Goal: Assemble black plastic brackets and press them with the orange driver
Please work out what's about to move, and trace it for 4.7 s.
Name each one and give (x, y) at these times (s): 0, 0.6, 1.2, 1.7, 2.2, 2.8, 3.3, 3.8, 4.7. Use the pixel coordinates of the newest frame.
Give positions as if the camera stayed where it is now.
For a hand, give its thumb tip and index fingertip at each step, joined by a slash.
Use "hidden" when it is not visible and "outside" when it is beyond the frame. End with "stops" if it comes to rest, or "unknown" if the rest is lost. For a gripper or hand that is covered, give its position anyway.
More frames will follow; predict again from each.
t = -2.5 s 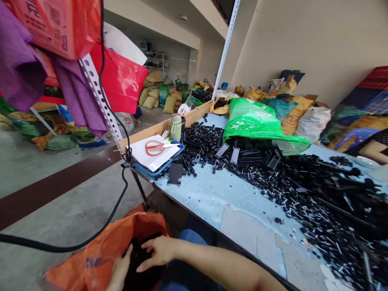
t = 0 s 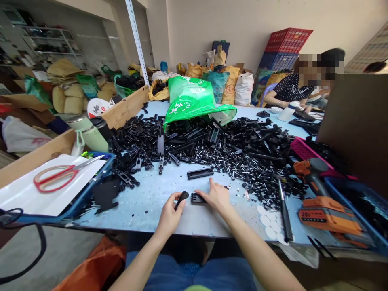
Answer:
black slotted plastic bar: (202, 198) (209, 222) (204, 206) (197, 206) (203, 208) (189, 207) (187, 209) (187, 213) (196, 212)
black ball-ended link: (181, 200) (180, 203) (186, 204) (189, 198) (189, 210) (190, 223) hidden hidden (190, 224)
black forked plastic arm: hidden hidden hidden hidden hidden (227, 209) (216, 222) (215, 221) (227, 217)
left hand: (185, 199)/(184, 195) (183, 204)/(181, 197) (190, 206)/(192, 196) (187, 198)/(191, 187) (196, 211)/(206, 199) (200, 209)/(205, 202) (209, 233)/(204, 207) (209, 228)/(202, 215) (178, 204)/(178, 208)
right hand: (203, 188)/(213, 180) (211, 204)/(223, 196) (196, 205)/(191, 191) (194, 203)/(194, 186) (247, 158)/(248, 153) (230, 208)/(231, 205) (218, 226)/(222, 222) (217, 223)/(222, 220) (236, 187)/(233, 184)

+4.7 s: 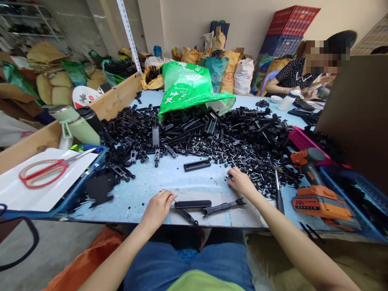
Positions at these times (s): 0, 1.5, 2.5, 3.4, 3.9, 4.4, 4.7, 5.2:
black slotted plastic bar: (193, 204) (216, 249) (186, 171) stops
black ball-ended link: (187, 216) (204, 249) hidden hidden hidden hidden hidden hidden
black forked plastic arm: (223, 207) (229, 246) hidden hidden hidden hidden hidden hidden
black slotted plastic bar: hidden hidden (200, 198) (213, 200) (213, 195) (213, 191) stops
black ball-ended link: hidden hidden hidden (171, 192) (181, 201) (186, 201) (187, 206) (182, 210)
left hand: (173, 196)/(174, 200) (198, 242)/(209, 248) unknown
right hand: (233, 178)/(229, 176) (228, 223)/(217, 237) (208, 203)/(210, 197) (185, 196)/(183, 188) (193, 190)/(188, 188) (193, 201)/(191, 191) (200, 200)/(198, 190) (186, 210)/(183, 208)

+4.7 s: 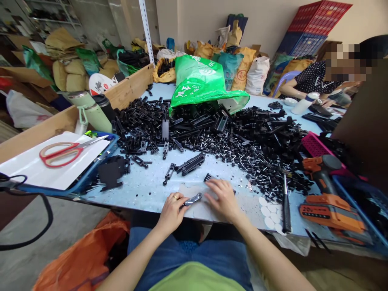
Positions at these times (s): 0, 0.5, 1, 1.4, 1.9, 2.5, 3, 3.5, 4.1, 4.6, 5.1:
black slotted plastic bar: (218, 185) (219, 185) (219, 185) (219, 185) (219, 185) (219, 185) (219, 185) (219, 185) (216, 183) (212, 194) (212, 190)
black ball-ended link: (192, 200) (186, 203) (186, 202) (190, 201) (188, 199) (189, 200) (188, 202) (190, 201) (193, 195) (196, 187) (202, 183)
left hand: (186, 205)/(190, 200) (187, 205)/(189, 201) (188, 205)/(188, 199) (186, 204)/(185, 209) (182, 205)/(182, 194) (183, 206)/(186, 200) (182, 209)/(191, 201) (183, 208)/(190, 201) (191, 200)/(195, 192) (199, 187)/(200, 177) (204, 186)/(206, 174)
right hand: (206, 195)/(204, 185) (191, 203)/(188, 201) (192, 203)/(191, 201) (195, 212)/(194, 204) (197, 193)/(201, 198) (195, 195)/(198, 200) (196, 195)/(198, 200) (201, 193)/(206, 186) (213, 186)/(213, 175) (212, 186)/(205, 174) (208, 195)/(208, 176)

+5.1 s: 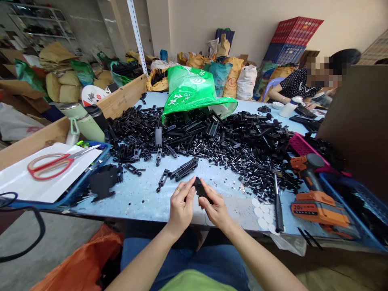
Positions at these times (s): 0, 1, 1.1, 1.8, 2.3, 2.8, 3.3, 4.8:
black slotted plastic bar: (203, 194) (193, 198) (194, 198) (193, 197) (187, 206) (179, 208) (185, 205) (195, 203)
black ball-ended link: (193, 188) (188, 217) (189, 217) (189, 219) hidden hidden hidden (186, 215)
black forked plastic arm: hidden hidden hidden (190, 188) (203, 179) (215, 186) (211, 214) (222, 209)
left hand: (195, 190)/(197, 178) (193, 196)/(195, 182) (199, 189)/(200, 175) (191, 201)/(195, 196) (192, 204)/(192, 190) (208, 200)/(211, 193) (201, 212)/(202, 200) (212, 170)/(216, 167)
right hand: (199, 200)/(199, 181) (241, 144)/(239, 141) (237, 152)/(235, 150) (220, 182)/(220, 190) (220, 180)/(219, 172) (213, 192)/(209, 187) (211, 221)/(217, 215) (219, 217)/(222, 211)

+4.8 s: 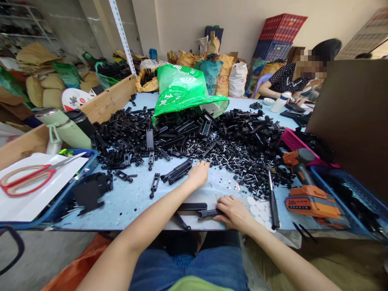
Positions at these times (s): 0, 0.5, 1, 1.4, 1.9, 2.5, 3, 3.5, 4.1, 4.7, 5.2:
black slotted plastic bar: (180, 174) (180, 174) (180, 174) (180, 174) (180, 174) (180, 174) (180, 167) (182, 163) stops
black channel-shaped plastic bar: (176, 170) (176, 170) (176, 170) (176, 170) (176, 170) (176, 170) (177, 163) (183, 158) stops
black slotted plastic bar: (190, 207) (190, 207) (190, 207) (190, 208) (193, 208) (195, 268) (186, 199) (176, 172) stops
black ball-ended link: (181, 221) (181, 221) (181, 221) (181, 221) (184, 234) (190, 265) hidden hidden hidden hidden hidden
black forked plastic arm: (215, 213) (215, 215) (215, 215) (215, 215) (211, 219) (188, 284) (191, 203) hidden hidden hidden hidden
black ball-ended link: (155, 185) (155, 185) (155, 185) (155, 185) (155, 185) (155, 185) (155, 185) (157, 183) (159, 181) (171, 192) (171, 192)
left hand: (206, 171)/(209, 168) (196, 175)/(194, 173) (173, 205)/(171, 205) (174, 210)/(178, 205) (194, 221)/(197, 204) (176, 282)/(199, 236) (191, 203)/(194, 194) (173, 177)/(170, 167) (160, 184)/(159, 179) (174, 191)/(176, 180) (174, 192)/(176, 180)
right hand: (214, 219)/(217, 213) (221, 167)/(220, 165) (210, 199)/(209, 197) (207, 207)/(207, 210) (211, 222)/(209, 205) (204, 219)/(191, 210) (182, 171)/(183, 161) (171, 145)/(170, 141) (193, 191)/(195, 176) (184, 189)/(179, 176) (187, 192)/(181, 176)

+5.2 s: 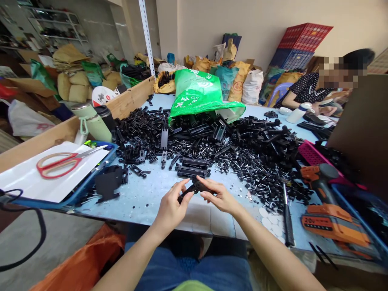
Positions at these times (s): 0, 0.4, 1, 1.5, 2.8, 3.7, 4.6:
black ball-ended link: (187, 192) (191, 184) (192, 180) (191, 177) (190, 220) (196, 218) hidden
black slotted plastic bar: (204, 189) (201, 184) (199, 186) (197, 187) (207, 220) (205, 215) outside
left hand: (190, 192)/(192, 181) (189, 192)/(191, 178) (188, 186)/(194, 174) (188, 177)/(195, 169) (189, 225)/(190, 216) (197, 223)/(196, 221) (195, 205)/(195, 191)
right hand: (203, 194)/(197, 177) (199, 194)/(197, 173) (198, 195)/(201, 174) (194, 191)/(200, 171) (218, 234)/(204, 211) (205, 224)/(205, 211) outside

